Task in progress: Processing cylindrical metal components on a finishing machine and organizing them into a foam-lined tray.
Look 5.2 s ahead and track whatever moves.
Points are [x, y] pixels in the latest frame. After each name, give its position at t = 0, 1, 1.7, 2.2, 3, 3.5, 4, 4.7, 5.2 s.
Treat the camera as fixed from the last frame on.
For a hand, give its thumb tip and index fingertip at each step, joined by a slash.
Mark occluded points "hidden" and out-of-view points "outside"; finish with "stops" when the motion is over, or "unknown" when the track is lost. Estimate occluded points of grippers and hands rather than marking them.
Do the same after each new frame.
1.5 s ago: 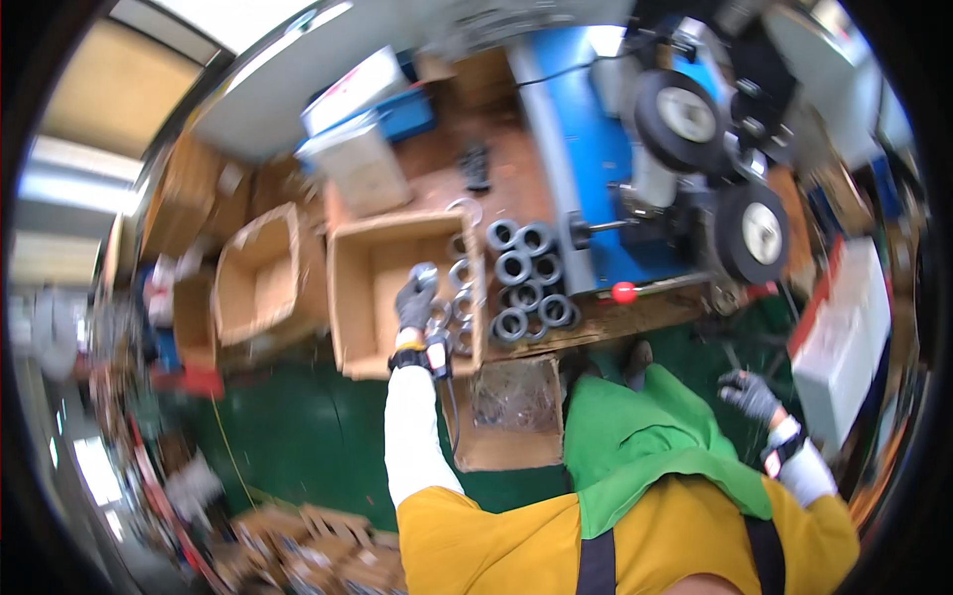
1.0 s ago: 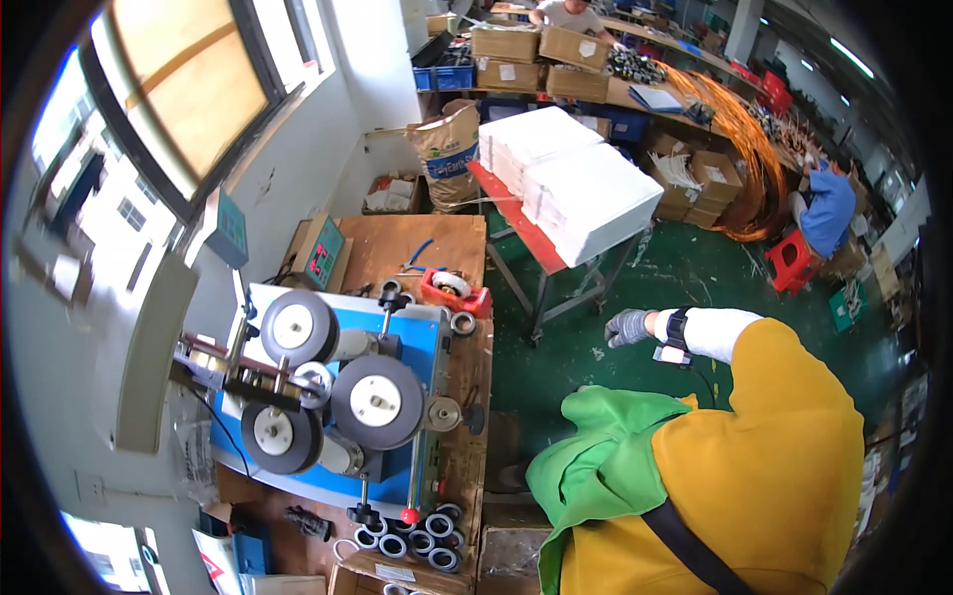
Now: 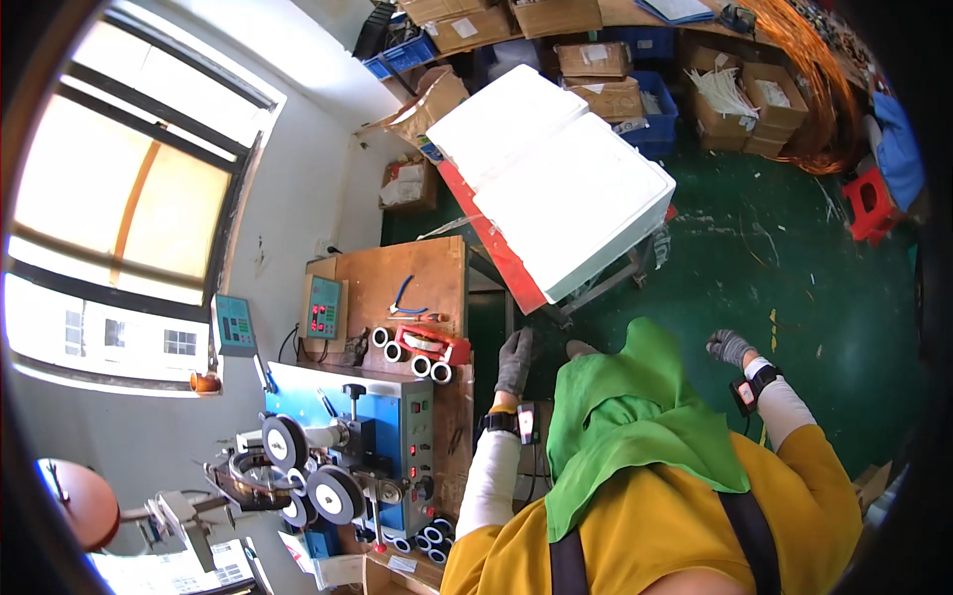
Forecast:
white foam lid: [573, 202] [567, 197] [558, 170] [491, 97] [501, 122] stops
left hand: [526, 332]/[534, 332] [521, 281]/[532, 287] [531, 268]/[523, 271] [447, 171]/[442, 175] [468, 201]/[458, 199] [513, 203]/[496, 202] [546, 198]/[529, 194] [508, 218]/[498, 212] [540, 261]/[520, 254]
right hand: [708, 345]/[710, 341] [683, 187]/[677, 184] [655, 125]/[654, 130] [571, 84]/[573, 72] [583, 121]/[585, 116] [577, 155]/[568, 138] [577, 180]/[571, 170] [605, 156]/[595, 142] [654, 208]/[640, 192]

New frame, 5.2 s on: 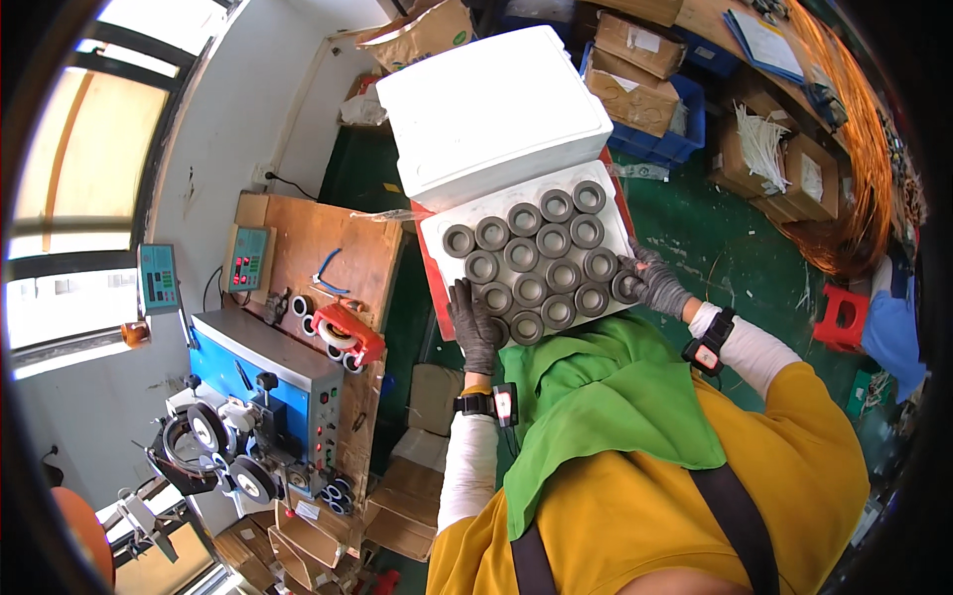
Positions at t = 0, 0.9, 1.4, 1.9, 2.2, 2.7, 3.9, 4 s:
gray metal ring: [496, 335] [492, 331] [477, 325] [479, 263] stops
gray metal ring: [526, 327] [525, 326] [517, 326] [516, 263] [516, 263] [516, 263] hidden hidden
gray metal ring: [558, 311] [558, 311] [558, 311] [558, 311] [557, 311] [549, 258] [515, 259] [515, 259]
gray metal ring: [591, 299] [590, 299] [591, 289] [552, 243] stops
gray metal ring: [627, 286] [623, 287] [622, 275] [586, 228] stops
gray metal ring: [588, 196] [588, 196] [588, 196] [588, 196] [588, 196] [588, 196] [596, 179] [595, 184]
left hand: [477, 301]/[458, 282] [525, 360]/[523, 329] [520, 349]/[514, 332] [509, 304]/[507, 287] [531, 339]/[535, 322] [500, 329]/[500, 315] [450, 321]/[451, 314] [447, 318]/[447, 311]
right hand: [628, 284]/[622, 255] [610, 314]/[600, 303] [608, 307]/[603, 290] [583, 265]/[575, 251] [581, 321]/[582, 314] [563, 274]/[565, 268] [601, 178]/[607, 168] [601, 180]/[607, 171]

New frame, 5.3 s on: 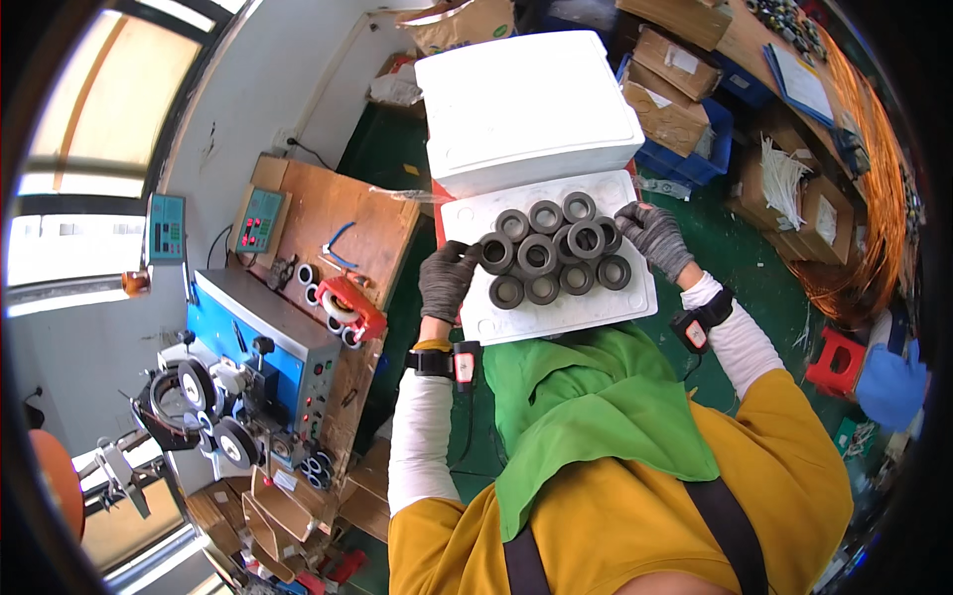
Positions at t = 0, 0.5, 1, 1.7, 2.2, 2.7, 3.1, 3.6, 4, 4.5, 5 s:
gray metal ring: [506, 292] [506, 292] [506, 292] [518, 281] [549, 283] [570, 274] stops
gray metal ring: [578, 208] [578, 208] [578, 208] [578, 208] [578, 208] [578, 208] [578, 208] [586, 178] [573, 233] stops
gray metal ring: [614, 272] [614, 272] [614, 272] [614, 272] [614, 272] [614, 272] [614, 272] [614, 272] [614, 272] [624, 261] [611, 240]
left hand: [475, 249]/[468, 256] [460, 406]/[460, 408] [479, 495]/[477, 492] [427, 470]/[429, 468] [434, 451]/[436, 451] [435, 455]/[437, 455] [446, 462]/[448, 462] [440, 458]/[445, 457] [453, 459]/[448, 454] [450, 456]/[453, 459] [448, 445]/[450, 445]
right hand: [622, 222]/[624, 220] [575, 264]/[576, 256] [425, 444]/[427, 434] [518, 294]/[527, 275] [543, 303]/[555, 291] [565, 280]/[579, 270] [598, 191]/[606, 184] [596, 178]/[609, 167] [579, 230]/[593, 218] [627, 263]/[641, 255] [620, 238]/[632, 225]

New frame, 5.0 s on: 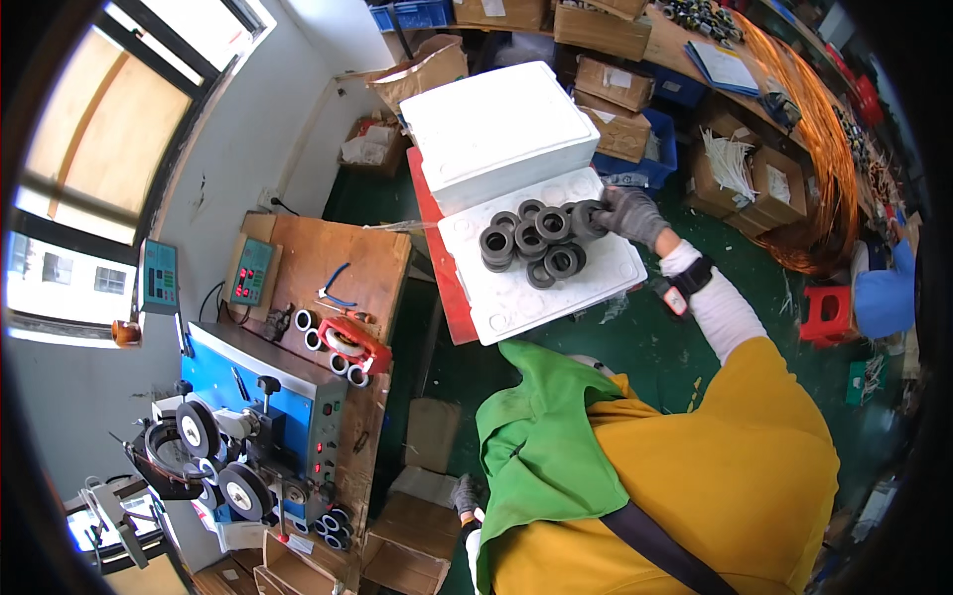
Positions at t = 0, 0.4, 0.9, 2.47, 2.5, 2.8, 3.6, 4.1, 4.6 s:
gray metal ring: [590, 219] [560, 213] hidden hidden hidden hidden hidden hidden hidden
gray metal ring: [305, 320] [305, 320] [305, 320] [305, 320] [305, 320] [305, 320] [305, 320] [319, 316] [326, 333]
left hand: [472, 476]/[472, 477] [476, 482]/[479, 482] [502, 485]/[503, 482] [458, 562]/[469, 559] [462, 568]/[473, 563] [496, 583]/[504, 579] [432, 554]/[440, 552] [468, 563]/[477, 561] [441, 546]/[447, 544]
right hand: [597, 217]/[604, 206] [568, 201]/[583, 191] [456, 254]/[455, 246] [392, 431]/[388, 419] [389, 432]/[384, 420] [383, 425]/[381, 419] [329, 346]/[334, 341] [323, 318]/[324, 315] [334, 337]/[334, 335]

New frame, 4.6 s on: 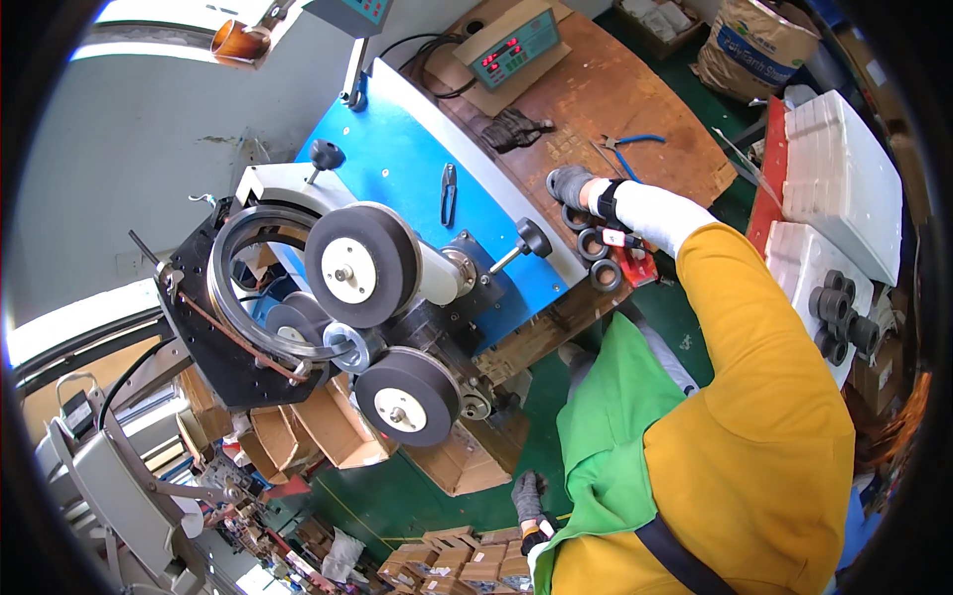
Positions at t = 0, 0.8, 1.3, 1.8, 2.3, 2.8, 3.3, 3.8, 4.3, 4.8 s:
left hand: [529, 473]/[533, 471] [473, 441]/[477, 439] [467, 463]/[471, 463] [476, 460]/[481, 459] [476, 419]/[483, 416] [455, 366]/[472, 348] unknown
right hand: [564, 194]/[563, 190] [644, 297]/[658, 277] [625, 268]/[660, 247] [626, 254]/[654, 235] [665, 302]/[678, 287] [694, 323]/[695, 318] [708, 337]/[710, 342] [704, 329]/[706, 328] [701, 333]/[703, 334] [711, 339]/[712, 340]

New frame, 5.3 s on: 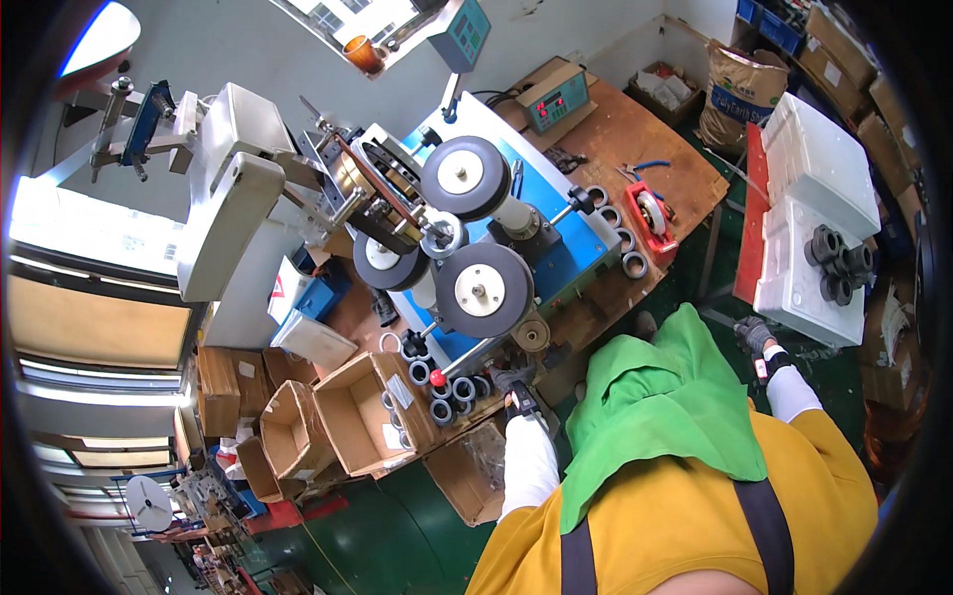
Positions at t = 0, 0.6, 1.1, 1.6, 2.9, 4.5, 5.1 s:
tape-wrapped metal ring: [441, 235] [441, 235] [441, 235] [441, 235] [443, 219] [648, 386] hidden
roller lever with red knob: [468, 357] [468, 357] [468, 357] [469, 354] [526, 401] stops
clear tape strip: hidden hidden hidden hidden hidden [579, 301] [657, 369]
left hand: [490, 366]/[502, 354] [492, 368]/[502, 356] [450, 384]/[450, 380] [465, 365]/[453, 362] [465, 237]/[460, 232] [650, 386]/[651, 382] [521, 377]/[519, 377]
right hand: [734, 326]/[736, 329] [739, 316]/[739, 320] [691, 233]/[684, 225] [468, 238]/[469, 247] [431, 213]/[434, 202] [646, 362]/[652, 358] [740, 358]/[741, 367]

